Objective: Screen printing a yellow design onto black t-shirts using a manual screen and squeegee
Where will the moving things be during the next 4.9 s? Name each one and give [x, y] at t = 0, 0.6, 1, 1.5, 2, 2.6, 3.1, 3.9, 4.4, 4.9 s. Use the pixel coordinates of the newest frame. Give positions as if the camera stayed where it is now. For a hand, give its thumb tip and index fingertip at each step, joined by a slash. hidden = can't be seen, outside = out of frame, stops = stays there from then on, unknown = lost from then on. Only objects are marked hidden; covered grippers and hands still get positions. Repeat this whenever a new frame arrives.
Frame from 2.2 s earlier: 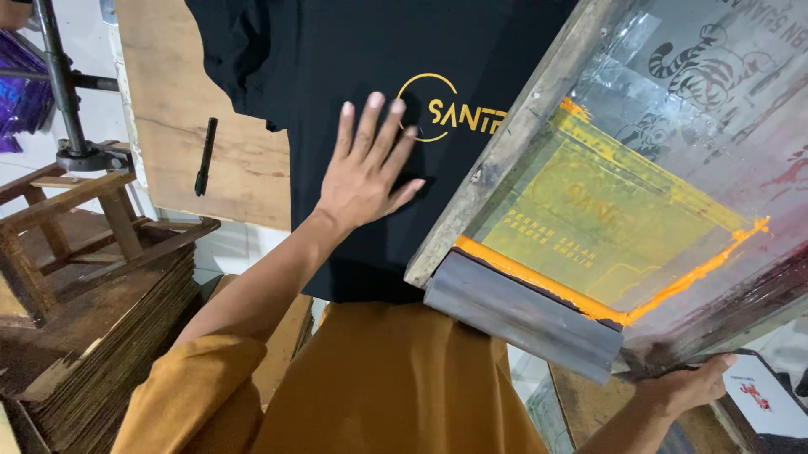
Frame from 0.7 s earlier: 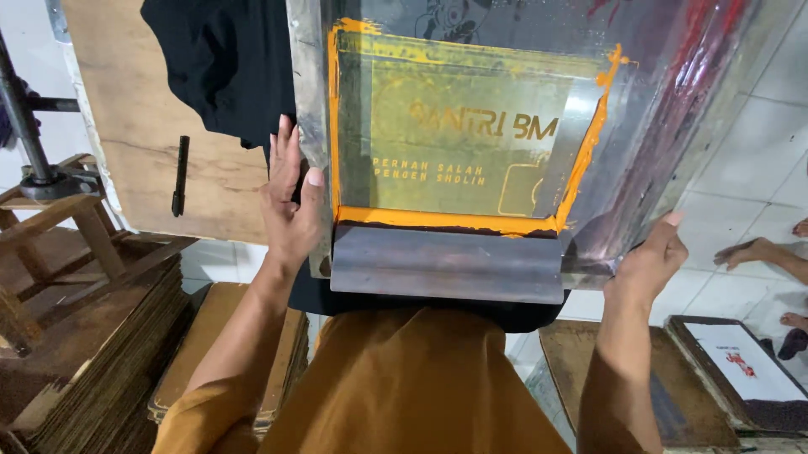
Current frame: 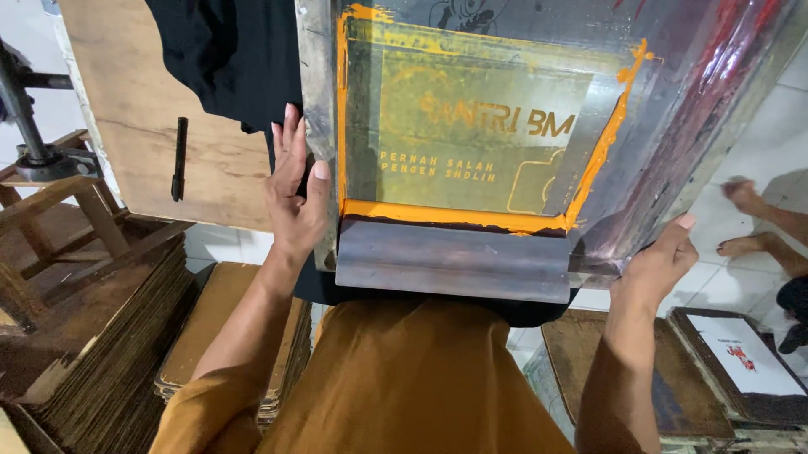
metal-framed printing screen: [518, 57] [527, 55] [529, 52] [525, 56] [518, 56] [515, 59] [520, 61] [495, 78] [502, 55] [499, 33]
grey metal squeegee: [452, 260] [452, 260] [452, 260] [452, 260] [452, 260] [452, 260] [452, 260] [486, 209] [536, 11] [513, 68]
left hand: [323, 164]/[302, 120] [325, 160]/[309, 122] [323, 155]/[306, 114] [325, 160]/[306, 118] [325, 160]/[302, 118] [323, 161]/[300, 120] [322, 166]/[300, 124] [309, 170]/[287, 128] [311, 164]/[286, 123] [305, 159]/[281, 117]
right hand: [690, 218]/[673, 256] [693, 220]/[673, 253] [692, 214]/[662, 247] [690, 220]/[672, 252] [690, 219]/[668, 255] [689, 221]/[658, 235] [688, 221]/[669, 229] [464, 243]/[461, 212] [500, 53]/[515, 9] [498, 117]/[480, 74]

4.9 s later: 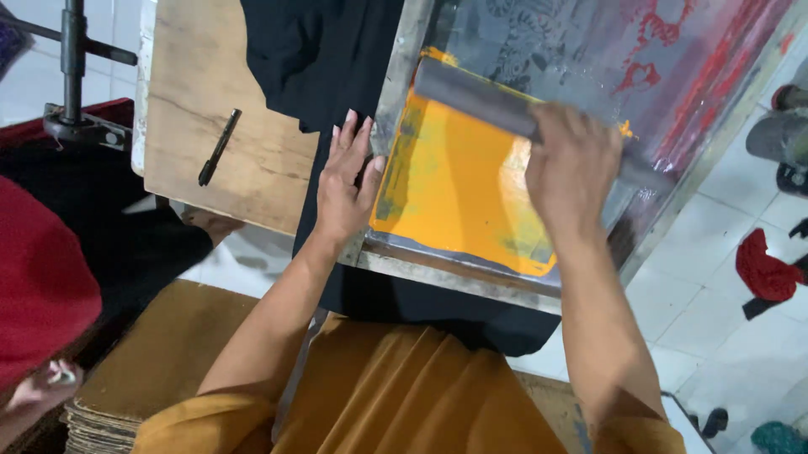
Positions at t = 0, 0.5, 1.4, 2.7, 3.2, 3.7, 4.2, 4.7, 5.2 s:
metal-framed printing screen: [555, 88] [549, 101] [556, 111] outside outside [732, 415] [807, 391] [615, 108] [578, 94]
grey metal squeegee: [540, 124] [503, 221] [459, 270] outside outside [530, 446] [563, 452] [501, 278] [491, 261]
left hand: [378, 155]/[369, 117] [380, 157]/[371, 121] [380, 162]/[372, 125] [563, 423]/[585, 380] [579, 448]/[601, 401] [600, 443]/[619, 391] [608, 390]/[621, 331] [413, 162]/[408, 128] [407, 147]/[395, 111]
right hand: [536, 151]/[530, 116] [498, 237]/[489, 213] [502, 274]/[565, 248] unknown

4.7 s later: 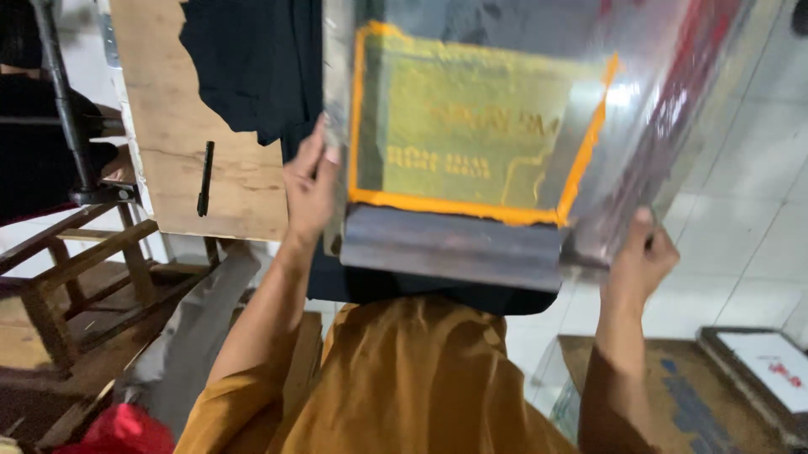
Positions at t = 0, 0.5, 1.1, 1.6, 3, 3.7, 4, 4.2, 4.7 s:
metal-framed printing screen: [518, 57] [487, 49] [491, 49] [492, 50] [487, 42] [469, 56] [462, 54] [456, 50] [466, 30]
grey metal squeegee: [452, 247] [442, 232] [441, 232] [441, 232] [441, 232] [442, 231] [460, 191] [453, 204] [462, 63]
left hand: [334, 153]/[326, 121] [328, 139]/[315, 108] [327, 138]/[313, 107] [328, 138]/[314, 108] [327, 141]/[313, 110] [324, 145]/[305, 114] [316, 147]/[307, 115] [315, 144]/[307, 111] [319, 140]/[304, 109]
right hand: [644, 213]/[645, 258] [624, 184]/[629, 228] [624, 184]/[632, 228] [625, 185]/[629, 226] [628, 188]/[624, 225] [437, 252]/[426, 220] [451, 213]/[444, 187] [444, 211]/[438, 193] [463, 86]/[458, 62]

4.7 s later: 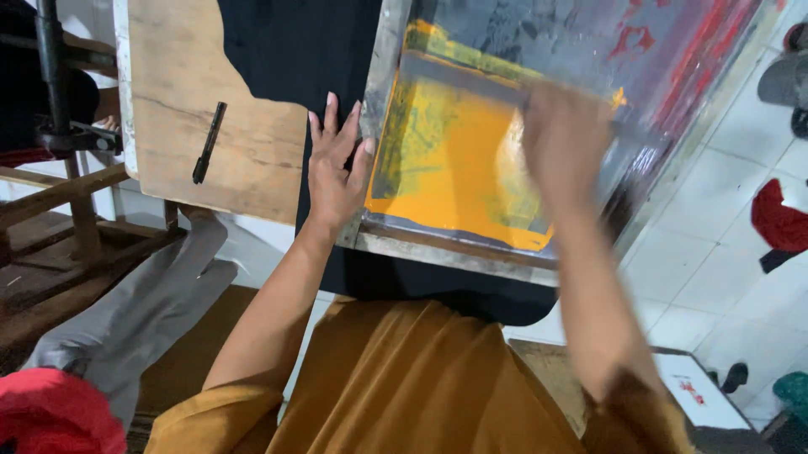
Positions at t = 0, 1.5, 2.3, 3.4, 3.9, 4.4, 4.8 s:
metal-framed printing screen: [543, 66] [549, 87] [553, 86] outside outside [723, 393] [624, 180]
grey metal squeegee: [518, 91] [472, 247] [462, 252] outside outside [527, 447] [490, 334]
left hand: [371, 142]/[360, 108] [368, 145]/[361, 110] [370, 151]/[364, 116] [541, 414]/[560, 367] [555, 423]/[570, 367] [560, 386]/[578, 334] [423, 233]/[421, 192]
right hand: [521, 114]/[521, 92] [476, 255]/[465, 238] [644, 240]/[613, 263] unknown

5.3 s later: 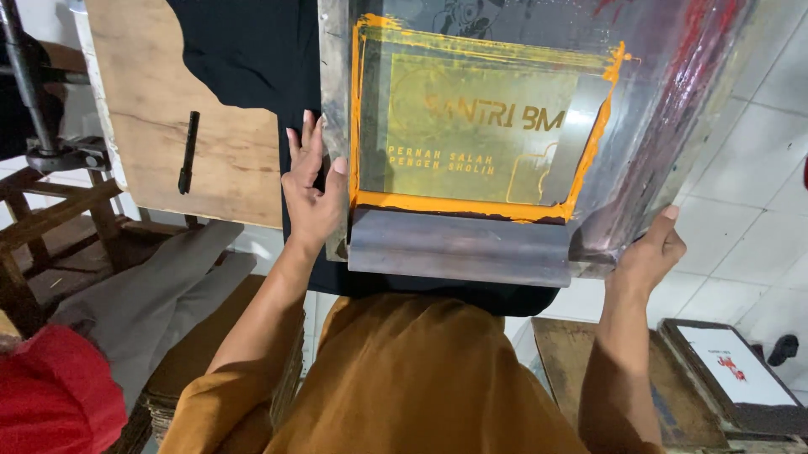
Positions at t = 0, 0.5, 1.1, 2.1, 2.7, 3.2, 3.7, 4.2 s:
right hand: [674, 212]/[662, 250] [673, 209]/[664, 249] [673, 208]/[655, 241] [671, 206]/[639, 238] [658, 202]/[651, 218] [659, 211]/[634, 223] [669, 208]/[657, 240] [668, 207]/[653, 234]

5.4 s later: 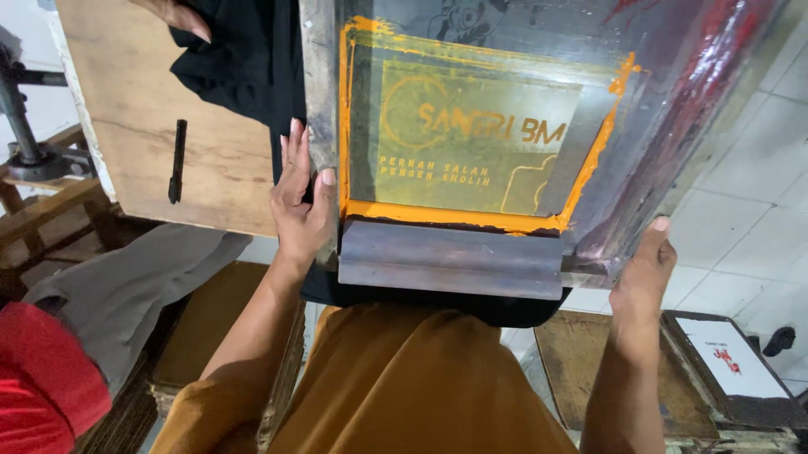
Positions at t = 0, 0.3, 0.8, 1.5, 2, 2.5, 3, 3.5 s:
metal-framed printing screen: [518, 61] [514, 61] [496, 73] [479, 77] [499, 57] [477, 71] [481, 75] [488, 71]
grey metal squeegee: [451, 260] [451, 260] [446, 260] [470, 226] [479, 129] [473, 150] [498, 87] [443, 260]
left hand: [328, 173]/[305, 132] [329, 173]/[304, 132] [317, 175]/[293, 138] [316, 175]/[290, 141] stops
right hand: [666, 221]/[650, 253] [665, 221]/[651, 250] [436, 288]/[428, 261] [452, 249]/[449, 224] [476, 154]/[463, 133] [470, 166]/[450, 143] [495, 127]/[472, 85] [437, 282]/[425, 263]

